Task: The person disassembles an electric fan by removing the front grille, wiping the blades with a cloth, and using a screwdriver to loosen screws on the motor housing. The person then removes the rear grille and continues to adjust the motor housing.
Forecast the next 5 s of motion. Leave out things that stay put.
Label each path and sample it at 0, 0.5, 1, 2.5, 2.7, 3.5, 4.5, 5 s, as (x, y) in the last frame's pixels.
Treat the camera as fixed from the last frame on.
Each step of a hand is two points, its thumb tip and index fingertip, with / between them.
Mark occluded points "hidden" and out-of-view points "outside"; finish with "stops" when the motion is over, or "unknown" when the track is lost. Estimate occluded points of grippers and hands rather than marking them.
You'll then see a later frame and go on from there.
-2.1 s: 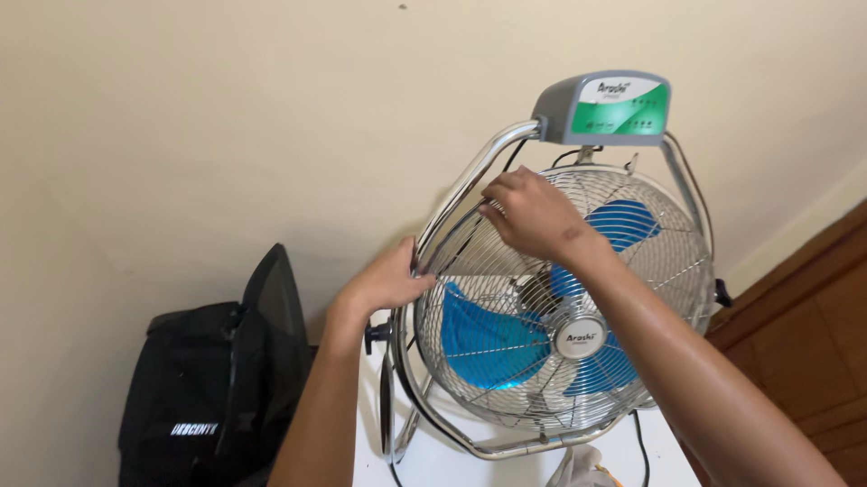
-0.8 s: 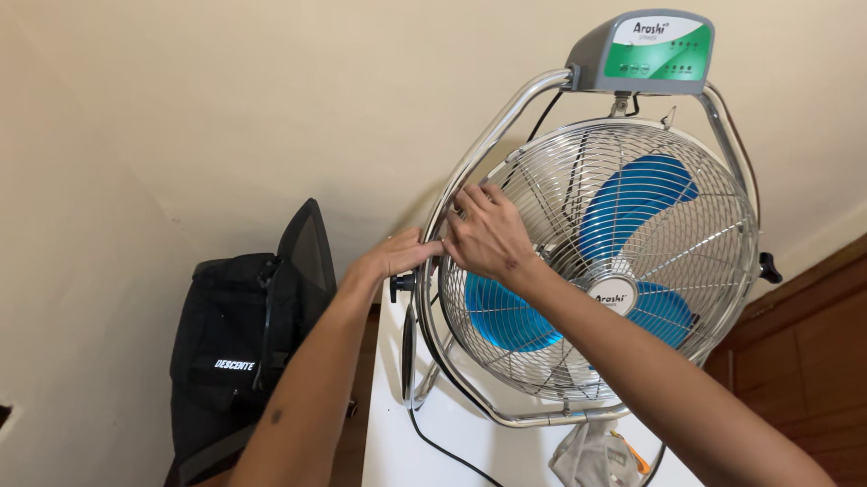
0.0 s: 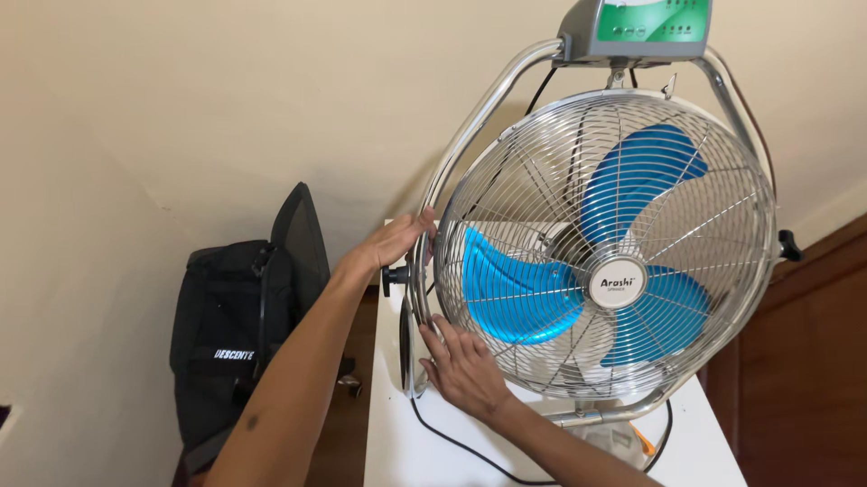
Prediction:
chrome electric fan with blue blades: (593, 246) (587, 247) (578, 247) (594, 240) (603, 238) (587, 216) (629, 219) (627, 220)
round wire front grille: (614, 271) (608, 275) (594, 280) (605, 259) stops
black tilt knob: (788, 246) (788, 246) (788, 246) (788, 246) (788, 246) (788, 246) (777, 237) (800, 227)
left hand: (429, 210)/(429, 247) (430, 226)/(430, 233) (417, 236)/(408, 245) (457, 160)/(445, 169) (457, 147)/(439, 157) outside (775, 216)/(786, 178) (763, 235)/(777, 185)
right hand: (423, 360)/(428, 326) (428, 362)/(409, 337) (421, 356)/(400, 340) (426, 347)/(439, 315) (491, 370)/(494, 360) (652, 341)/(653, 353) (788, 209)/(779, 248) (809, 213)/(789, 225)

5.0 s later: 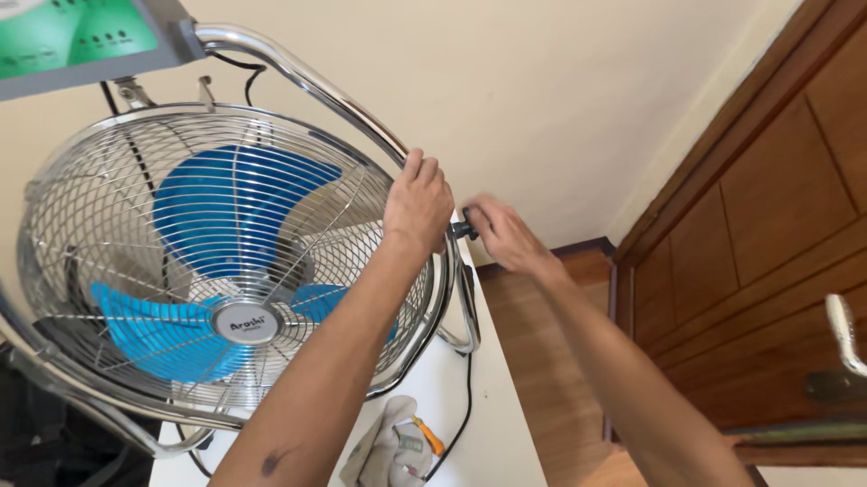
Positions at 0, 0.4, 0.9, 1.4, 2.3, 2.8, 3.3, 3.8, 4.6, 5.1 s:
chrome electric fan with blue blades: (244, 268) (238, 274) (238, 272) (229, 290) (236, 280) (235, 280) (239, 278) (250, 272) (284, 263) (351, 251)
left hand: (431, 243)/(430, 189) (425, 243)/(424, 195) (431, 215)/(423, 195) (423, 242)/(414, 202) (423, 245)/(423, 209) (423, 221)/(419, 203) (427, 238)/(418, 192) (423, 209)/(416, 188) (437, 291)/(435, 283) (221, 424)/(219, 413)
right hand: (470, 211)/(474, 222) (462, 239)/(459, 208) (465, 242)/(463, 211) (459, 243)/(471, 213) (458, 224)/(469, 229) (454, 210)/(477, 242) (464, 274)/(469, 290) (437, 337)/(445, 331) (429, 353)/(434, 355) (252, 455)/(262, 448)

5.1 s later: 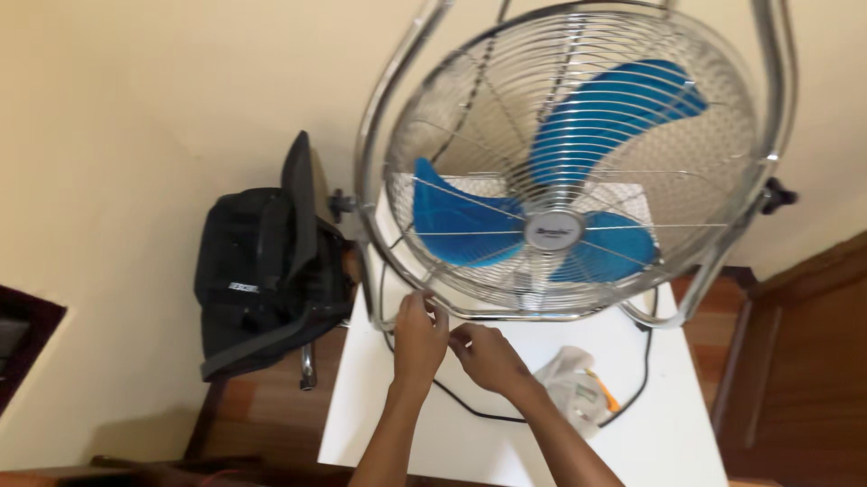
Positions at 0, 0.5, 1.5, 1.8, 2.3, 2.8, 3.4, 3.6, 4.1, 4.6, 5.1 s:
chrome electric fan with blue blades: (562, 183) (562, 183) (559, 200) (562, 209) (564, 210) (559, 202) (563, 207) (567, 205) (576, 211) (574, 211) (567, 208)
round wire front grille: (555, 212) (555, 212) (531, 228) (530, 233) (535, 235) (508, 223) (507, 215) (507, 215) (507, 215) (503, 217) (500, 218)
left hand: (437, 303)/(432, 292) (385, 230)/(376, 221) (398, 171)/(393, 183) (403, 178)/(407, 177) (402, 179)/(407, 179) (383, 144)/(375, 171) (405, 158)/(420, 167) (401, 156)/(419, 165) (364, 185)/(366, 196) (390, 233)/(363, 213) (387, 234)/(364, 216)
right hand: (453, 340)/(454, 337) (433, 306)/(432, 301) (365, 227)/(380, 256) (368, 235)/(383, 260) (374, 239)/(393, 252) (351, 157)/(373, 179) (328, 149)/(368, 164) (326, 150)/(368, 165) (371, 178)/(377, 173) (388, 194)/(395, 187) (388, 192)/(395, 186)

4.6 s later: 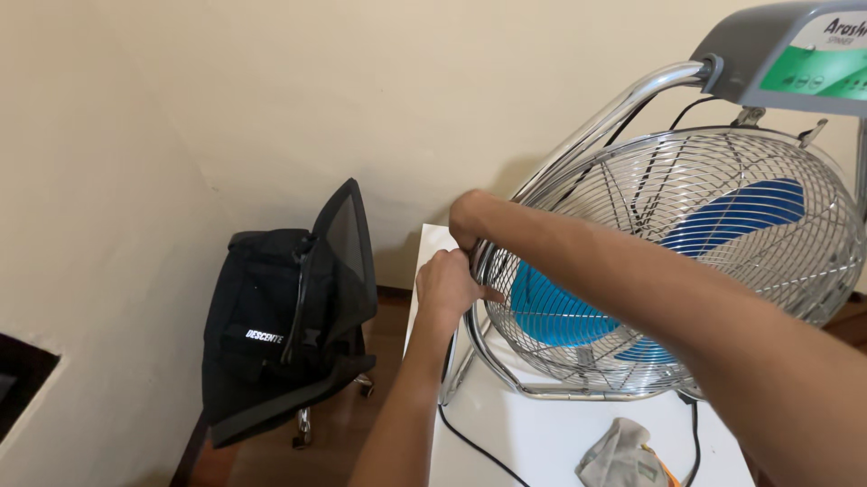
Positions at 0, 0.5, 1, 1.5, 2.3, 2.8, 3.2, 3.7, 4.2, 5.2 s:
chrome electric fan with blue blades: (657, 268) (649, 265) (650, 268) (654, 274) (648, 273) (648, 280) (645, 281) (653, 283) (621, 249) (626, 243)
round wire front grille: (667, 298) (663, 299) (663, 301) (669, 306) (669, 312) (662, 322) (660, 323) (670, 325) (647, 284) (660, 272)
left hand: (498, 301)/(462, 278) (495, 301)/(463, 281) (493, 305)/(463, 283) (498, 300)/(465, 279) (477, 246)/(476, 247) (471, 252)/(458, 267) (481, 252)/(454, 275) (418, 167)/(406, 210) (509, 385)/(499, 392) (491, 322)/(501, 319)
right hand: (471, 252)/(473, 244) (470, 249)/(472, 243) (467, 251)/(466, 244) (443, 244)/(454, 239) (514, 362)/(491, 347) (551, 374)/(514, 324) (550, 375)/(518, 320) (555, 373)/(508, 335) (564, 372)/(536, 362) (606, 377)/(543, 356)

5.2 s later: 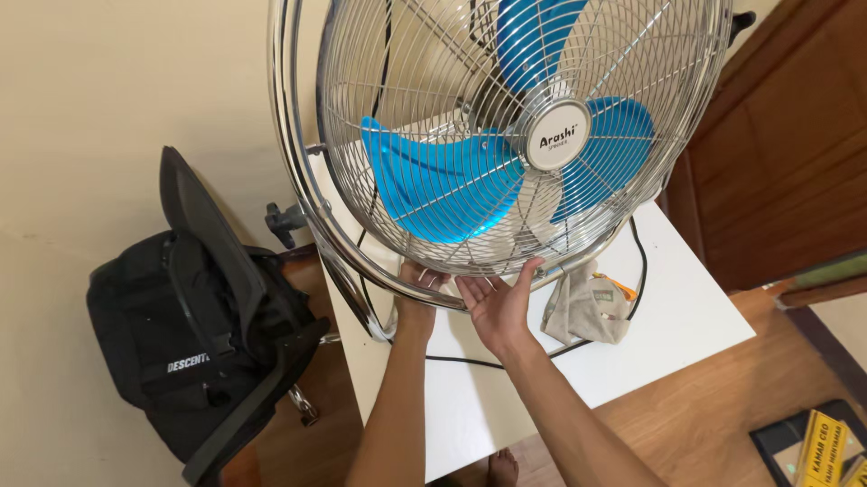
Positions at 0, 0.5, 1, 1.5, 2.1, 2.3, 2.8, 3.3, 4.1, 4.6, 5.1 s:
chrome electric fan with blue blades: (512, 119) (513, 105) (505, 103) (503, 118) (525, 112) (541, 101) (816, 126) (819, 254) hidden hidden hidden
round wire front grille: (551, 131) (565, 127) (566, 121) (577, 112) (535, 134) (523, 138) (532, 167) (536, 219) (689, 199) (780, 270) (857, 466)
left hand: (418, 260)/(428, 253) (437, 239)/(447, 246) (432, 241)/(448, 262) (420, 247)/(445, 236) (414, 315)/(434, 327) (513, 319)/(502, 323) (484, 217)/(405, 185) (378, 184)/(253, 188) (565, 118)/(398, 58) (513, 272)/(462, 243) (561, 393)/(553, 348)
right hand: (544, 261)/(483, 269) (541, 260)/(491, 260) (531, 248)/(490, 252) (537, 246)/(493, 249) (529, 259)/(487, 262) (537, 260)/(502, 269) (687, 203)/(673, 210) (689, 226)/(657, 222) (845, 232)/(746, 210) outside outside

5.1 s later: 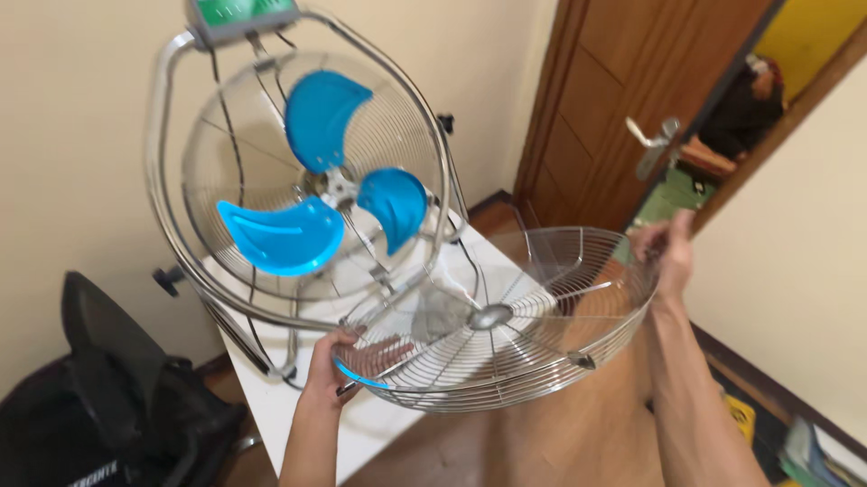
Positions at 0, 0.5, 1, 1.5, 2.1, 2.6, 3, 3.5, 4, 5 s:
chrome electric fan with blue blades: (322, 187) (322, 187) (322, 187) (322, 187) (322, 187) (322, 187) (322, 187) (322, 187) (322, 187) (149, 224)
round wire front grille: (492, 317) (504, 334) (471, 381) (432, 469) outside outside outside outside outside (296, 451)
grey cloth: (443, 311) (443, 311) (443, 311) (385, 361) (345, 361) outside outside outside (272, 448) (203, 388)
left hand: (351, 333)/(370, 326) (395, 386)/(380, 346) (356, 440)/(358, 443) outside outside outside outside outside (258, 469)/(219, 457) (197, 357)/(181, 366)
right hand: (685, 230)/(648, 242) (614, 281)/(612, 275) (556, 287)/(567, 303) (392, 330)/(396, 333) (365, 321)/(372, 318) (339, 428)/(351, 411) (339, 438)/(334, 419) (298, 417)/(285, 398) (333, 414)/(300, 403) (287, 385)/(271, 383)

